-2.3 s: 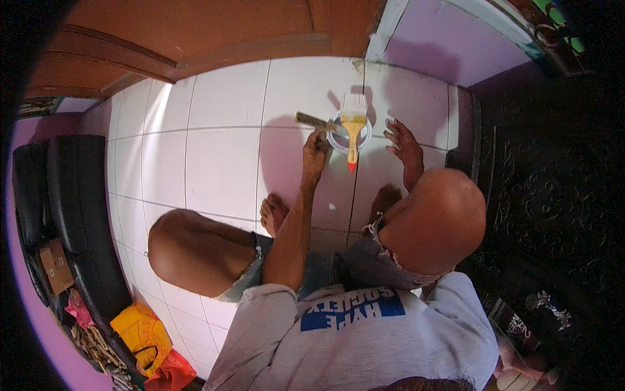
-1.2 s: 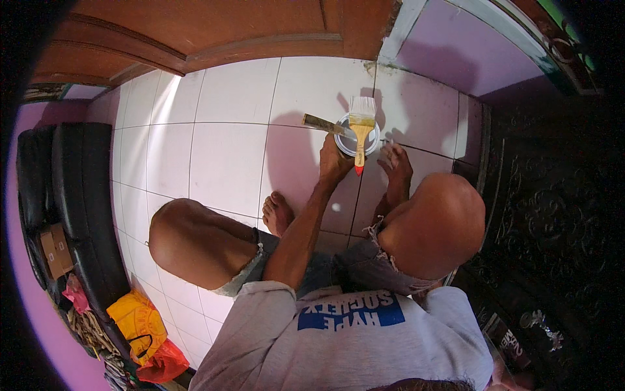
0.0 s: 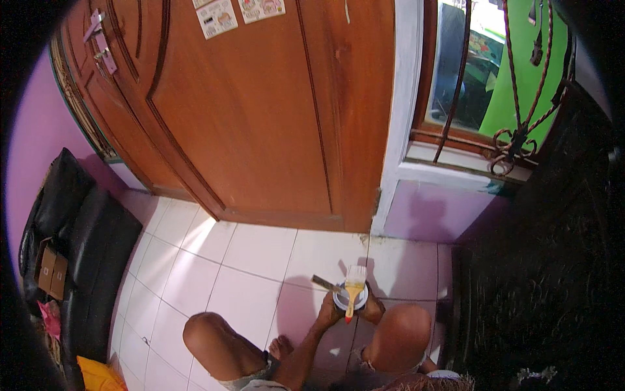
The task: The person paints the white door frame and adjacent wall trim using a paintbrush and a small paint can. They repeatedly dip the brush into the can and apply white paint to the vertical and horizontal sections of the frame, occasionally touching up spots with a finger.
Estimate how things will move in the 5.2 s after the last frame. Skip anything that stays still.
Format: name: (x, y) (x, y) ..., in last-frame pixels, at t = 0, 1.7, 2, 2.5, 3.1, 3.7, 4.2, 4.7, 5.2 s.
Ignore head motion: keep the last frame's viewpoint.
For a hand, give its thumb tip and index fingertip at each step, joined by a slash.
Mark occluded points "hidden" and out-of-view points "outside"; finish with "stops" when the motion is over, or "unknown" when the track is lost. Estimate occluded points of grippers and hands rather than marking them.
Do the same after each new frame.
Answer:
yellow-green paint can with stir stick: (351, 296) (349, 256) (313, 219) (148, 168) hidden hidden hidden hidden hidden
wooden paintbrush with red tip: (353, 290) (354, 248) (320, 208) (173, 136) hidden hidden hidden hidden hidden
left hand: (354, 305)/(348, 289) (318, 254)/(329, 248) (271, 216)/(304, 191) (140, 174)/(214, 165) unknown
right hand: (375, 310)/(375, 291) (347, 277)/(361, 235) (313, 249)/(332, 186) (27, 135)/outside unknown

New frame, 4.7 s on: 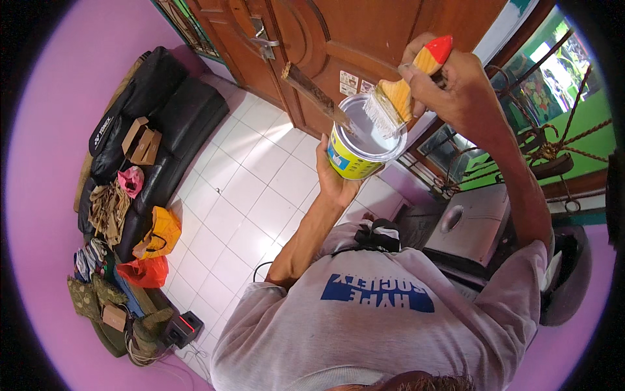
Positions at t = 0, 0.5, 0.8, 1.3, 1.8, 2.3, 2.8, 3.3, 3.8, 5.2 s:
yellow-green paint can with stir stick: (365, 140) (392, 122) (394, 119) (399, 105) (432, 78) (423, 82) (420, 91) (420, 90) (405, 114) (379, 134)
wooden paintbrush with red tip: (405, 89) (429, 78) (441, 74) (457, 71) (498, 57) (515, 78) (517, 76) (525, 63) hidden hidden
left hand: (323, 136)/(357, 126) (354, 121)/(384, 110) (357, 118)/(385, 108) (363, 101)/(398, 94) (383, 69)/(429, 69) (377, 69)/(419, 73) (373, 79)/(412, 82) (381, 76)/(418, 78) (365, 102)/(400, 99) (347, 127)/(376, 122)
right hand: (408, 72)/(412, 68) (425, 66)/(431, 68) (440, 60)/(443, 59) (481, 49)/(471, 56) (530, 68)/(517, 56) (539, 101)/(530, 80) (545, 102)/(536, 77) (563, 63)/(546, 53) unknown

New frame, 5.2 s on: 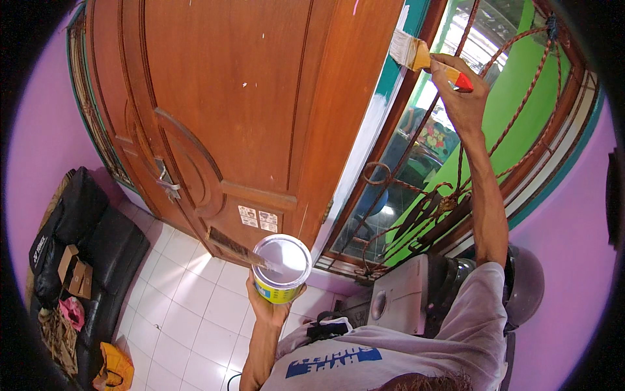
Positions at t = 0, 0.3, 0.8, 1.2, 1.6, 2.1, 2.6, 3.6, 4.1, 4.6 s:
wooden paintbrush with red tip: (426, 59) (419, 74) (406, 97) (400, 109) (404, 115) (421, 104) (441, 62) outside outside outside
right hand: (434, 66)/(434, 55) (424, 85)/(426, 73) (408, 109)/(413, 98) (403, 121)/(407, 111) (410, 123)/(414, 111) (428, 114)/(431, 104) (449, 57)/(446, 54) outside outside unknown

